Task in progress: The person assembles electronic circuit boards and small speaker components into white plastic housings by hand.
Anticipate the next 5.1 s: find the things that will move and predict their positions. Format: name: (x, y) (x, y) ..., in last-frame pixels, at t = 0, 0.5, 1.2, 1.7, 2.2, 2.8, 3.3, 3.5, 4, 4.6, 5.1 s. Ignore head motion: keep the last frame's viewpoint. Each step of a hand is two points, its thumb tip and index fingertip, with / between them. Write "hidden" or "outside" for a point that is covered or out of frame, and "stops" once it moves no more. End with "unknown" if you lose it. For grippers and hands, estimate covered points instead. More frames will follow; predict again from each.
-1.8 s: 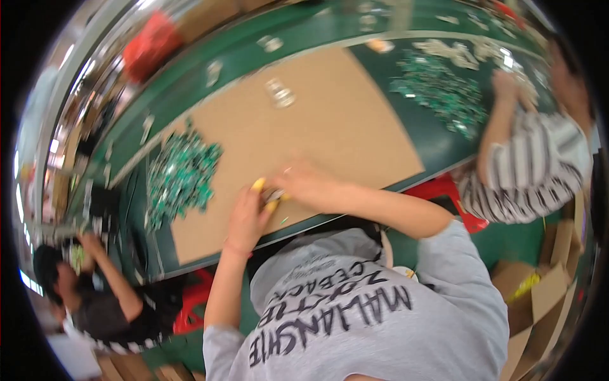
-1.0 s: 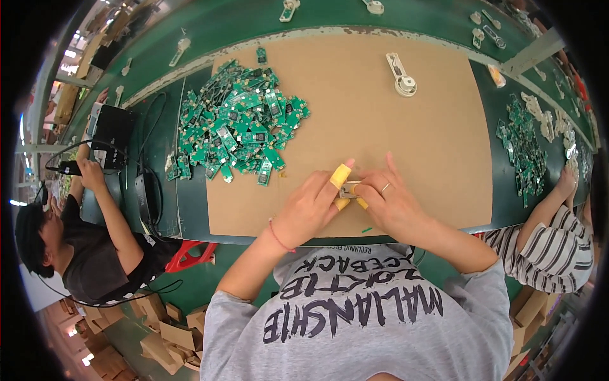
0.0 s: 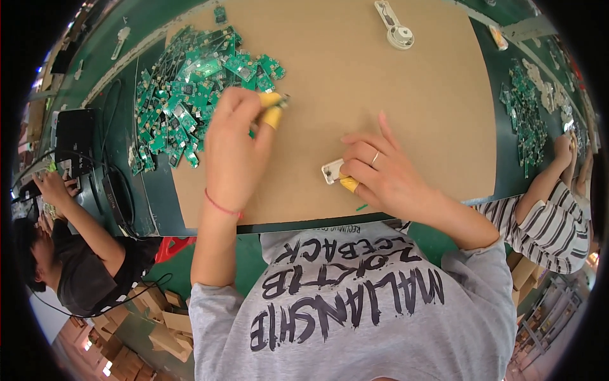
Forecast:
white plastic housing with round head: (337, 171) (342, 175) (352, 190) (356, 179) (348, 187) (341, 180) (340, 181) (340, 182) (339, 183) (348, 187) (337, 141)
small green circuit board: (278, 101) (322, 152) (298, 127) (326, 142) (325, 146) (330, 146) (315, 165) (309, 172) (327, 150) (354, 170) (375, 186)
left hand: (268, 119)/(270, 105) (320, 165)/(321, 151) (310, 136)/(279, 93) (332, 153)/(334, 127) (330, 154)/(324, 136) (321, 154)/(328, 134) (320, 161)/(324, 143) (318, 161)/(320, 142) (323, 156)/(315, 139) (351, 156)/(378, 178) (337, 144)/(326, 98)
right hand: (357, 182)/(352, 175) (358, 171)/(354, 156) (353, 170)/(353, 155) (359, 154)/(358, 144) (349, 159)/(350, 153) (347, 161)/(360, 150) (346, 155)/(355, 149) (340, 163)/(352, 146) (342, 160)/(342, 138) (365, 184)/(360, 182) (371, 178)/(359, 161)

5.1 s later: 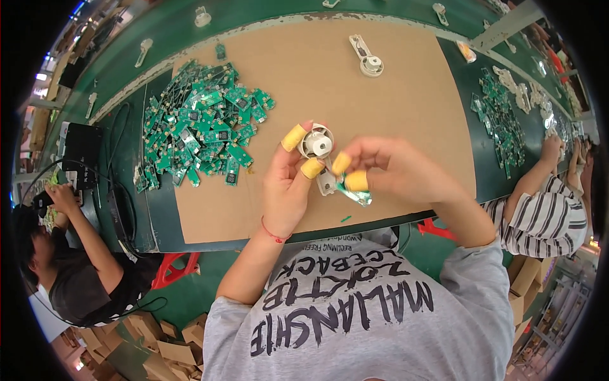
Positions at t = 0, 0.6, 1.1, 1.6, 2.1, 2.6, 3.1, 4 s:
white plastic housing with round head: (321, 157) (325, 148) (326, 148) (324, 146) (321, 147) (334, 165) (326, 149) (315, 133)
small green circuit board: (355, 192) (337, 170) (334, 165) (332, 163) (335, 169) (347, 147) (334, 171) (322, 147)
left hand: (321, 160)/(310, 121) (322, 150)/(302, 112) (315, 144)/(303, 111) (315, 142)/(301, 109) (308, 139)/(299, 111) (336, 162)/(323, 122) (320, 145)/(305, 110) (308, 130)/(288, 99)
right hand: (351, 186)/(339, 172) (343, 161)/(338, 145) (342, 160)/(348, 139) (344, 159)/(345, 139) (339, 164)/(344, 147) (349, 143)/(350, 126) (339, 159)/(336, 144) (330, 152)/(332, 143)

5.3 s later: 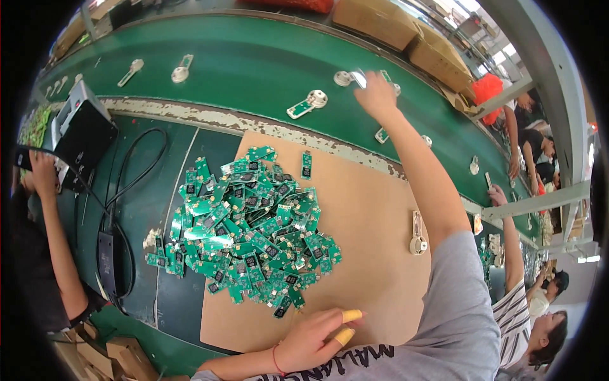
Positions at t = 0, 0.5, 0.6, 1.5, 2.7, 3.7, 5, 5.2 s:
white plastic housing with round head: (350, 78) (353, 109) (355, 122) (444, 348) outside (435, 380) (426, 380) (432, 380)
white plastic housing with round head: (390, 84) (384, 119) (385, 121) (439, 246) stops
small green circuit board: hidden hidden hidden hidden (298, 299) (363, 332) (356, 334) (365, 326)
left hand: (346, 332)/(360, 313) (348, 331)/(360, 317) (347, 324)/(358, 311) (386, 326)/(390, 316) (284, 296)/(301, 289) (363, 331)/(372, 324) (358, 330)/(369, 323) (357, 328)/(369, 324)
right hand: (355, 95)/(361, 82) (340, 116)/(342, 97) (340, 124)/(339, 104) (380, 334)/(387, 292) (363, 339)/(359, 336) (375, 335)/(384, 331) (370, 328)/(380, 326) (376, 330)/(382, 323)

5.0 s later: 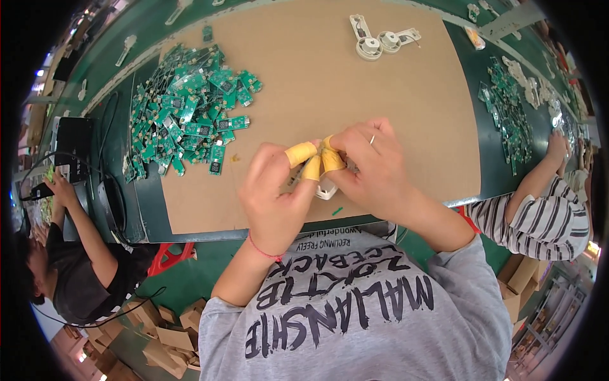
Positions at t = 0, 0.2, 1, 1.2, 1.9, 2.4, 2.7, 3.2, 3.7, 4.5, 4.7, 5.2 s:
white plastic housing with round head: (328, 189) (319, 176) (304, 185) (319, 198) (328, 159) (312, 147) (312, 138) (317, 134) (303, 127) outside outside outside
small green circuit board: (301, 169) (307, 153) hidden hidden (358, 119) (332, 163) (326, 160) (329, 156) (372, 66) (402, 1) (395, 1) (395, 1)
white plastic housing with round head: hidden hidden hidden hidden hidden hidden hidden hidden (478, 0) (478, 0) outside (423, 7)
left hand: (306, 164)/(308, 145) (300, 160)/(306, 146) (323, 153)/(352, 169) (339, 156)/(359, 165) (319, 146)/(329, 119) (312, 148)/(288, 107) (305, 133)/(280, 99) (302, 125)/(287, 94) (322, 121)/(279, 84) (298, 130)/(303, 116) (308, 130)/(314, 121) (335, 147)/(342, 130)
right hand: (330, 161)/(335, 150) (333, 159)/(332, 143) (338, 188)/(331, 181) (343, 201)/(335, 193) (371, 132)/(355, 119) (337, 153)/(330, 133) (336, 150)/(332, 129) (340, 148)/(335, 127) (324, 145)/(323, 142) outside outside (433, 13)/(426, 14)

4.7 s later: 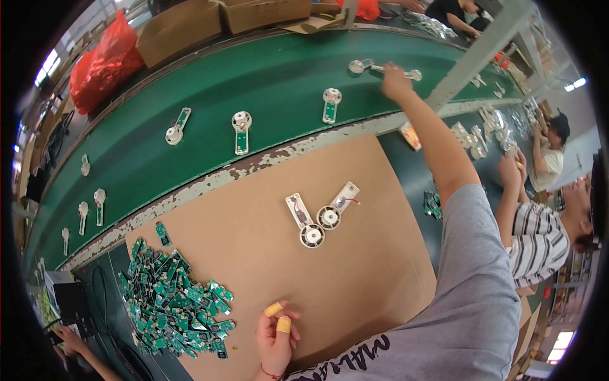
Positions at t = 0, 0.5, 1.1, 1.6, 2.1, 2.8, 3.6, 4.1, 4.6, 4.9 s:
white plastic housing with round head: (398, 72) (355, 151) (295, 343) (319, 358) (336, 362) (333, 371) (312, 347) (317, 342) (303, 338) (302, 336)
small green circuit board: hidden hidden (225, 328) (247, 331) (269, 332) (304, 343) (299, 329) (301, 332) (325, 324) (327, 337)
left hand: (281, 318)/(283, 305) (307, 328)/(308, 315) (290, 346)/(292, 343) (223, 325)/(223, 314) (264, 339)/(262, 329) (299, 349)/(297, 351) (291, 338)/(283, 323) (296, 331)/(314, 320) (305, 343)/(287, 317) (301, 339)/(282, 316)
right hand: (383, 79)/(382, 68) (366, 138)/(358, 137) (311, 323)/(297, 315) (314, 335)/(304, 332) (324, 344)/(318, 338) (321, 354)/(322, 350) (314, 351)/(321, 350) (329, 350)/(319, 348) (329, 333)/(316, 321) (325, 342)/(314, 331)

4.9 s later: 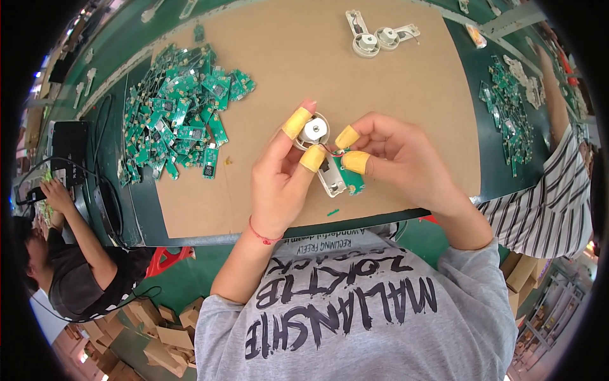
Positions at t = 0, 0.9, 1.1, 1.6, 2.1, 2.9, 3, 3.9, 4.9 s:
white plastic housing with round head: (322, 154) (323, 138) (317, 125) outside outside hidden hidden hidden hidden
small green circuit board: (349, 173) (332, 159) (328, 85) outside outside hidden hidden hidden hidden
white plastic housing with round head: hidden hidden hidden outside outside (318, 167) (319, 177) (349, 200) (316, 167)
small green circuit board: hidden hidden hidden hidden hidden (249, 82) (253, 91) (312, 154) (316, 128)
left hand: (320, 148)/(308, 103) (310, 134)/(307, 99) (313, 129)/(277, 88) (278, 123)/(257, 88) (301, 136)/(290, 98) (234, 96)/(245, 83) (237, 96)/(246, 81) (310, 164)/(313, 142) (301, 147)/(320, 135)
right hand: (351, 159)/(342, 139) (338, 152)/(346, 125) (324, 153)/(324, 152) outside outside (340, 170)/(330, 164) (339, 175)/(329, 168) (340, 164)/(331, 166) (334, 153)/(336, 143)

